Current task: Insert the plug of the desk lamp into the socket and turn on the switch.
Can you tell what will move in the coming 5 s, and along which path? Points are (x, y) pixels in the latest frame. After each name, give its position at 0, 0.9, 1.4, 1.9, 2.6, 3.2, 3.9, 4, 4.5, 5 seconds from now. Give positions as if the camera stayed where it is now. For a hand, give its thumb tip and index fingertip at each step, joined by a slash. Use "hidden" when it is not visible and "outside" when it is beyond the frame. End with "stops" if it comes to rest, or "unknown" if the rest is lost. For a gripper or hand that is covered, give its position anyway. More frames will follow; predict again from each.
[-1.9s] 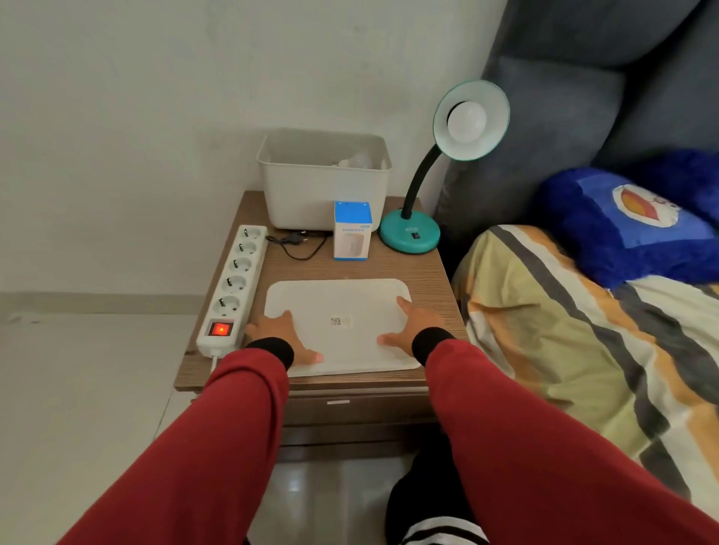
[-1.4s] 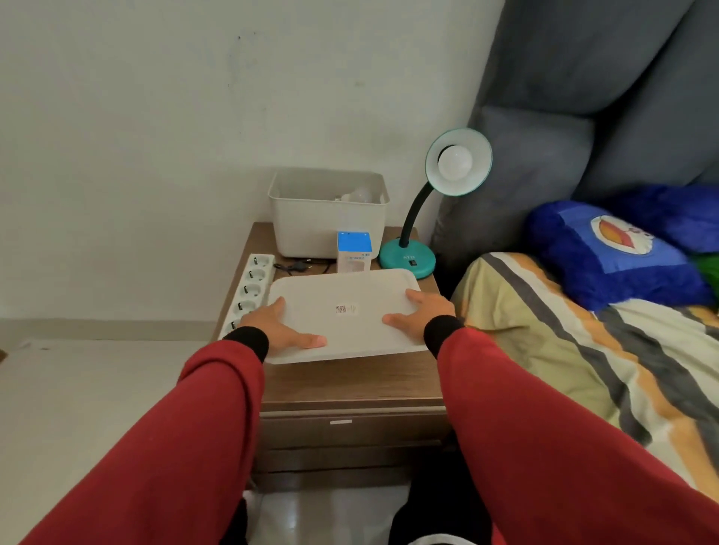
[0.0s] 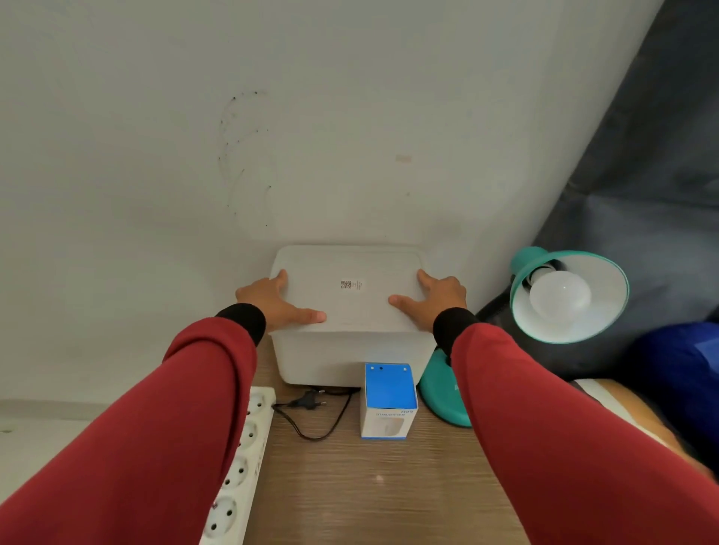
black lamp plug: (307, 400) (307, 400) (307, 400) (307, 400) (307, 400) (297, 394) (258, 415) (256, 418) (252, 424) (261, 431)

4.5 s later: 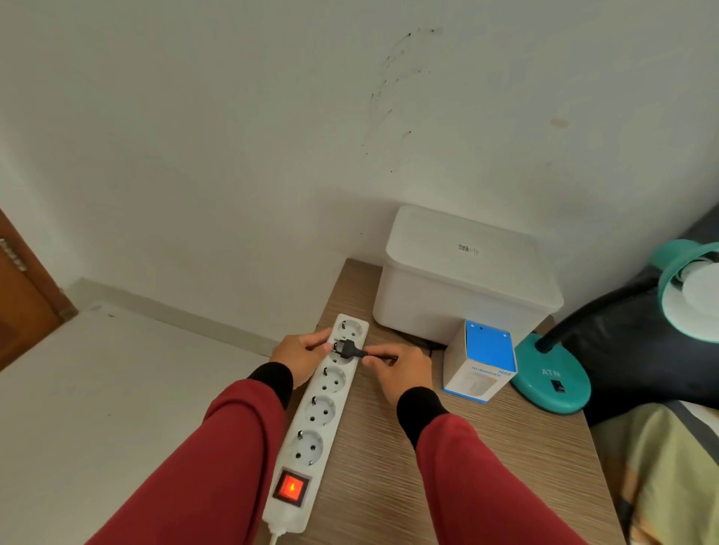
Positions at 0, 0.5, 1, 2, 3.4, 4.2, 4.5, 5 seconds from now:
left hand: (334, 347)/(336, 331) (328, 355)/(338, 332) (329, 354)/(338, 332) (328, 354)/(338, 332) (328, 355)/(338, 334) (427, 332)/(419, 310) (517, 338)/(505, 324) (554, 374)/(541, 357)
right hand: (362, 356)/(361, 346) (366, 360)/(368, 359) (368, 360)/(373, 363) (348, 338)/(346, 335) (336, 353)/(339, 313) (471, 365)/(480, 351) (580, 377)/(579, 362) (594, 411)/(582, 377)

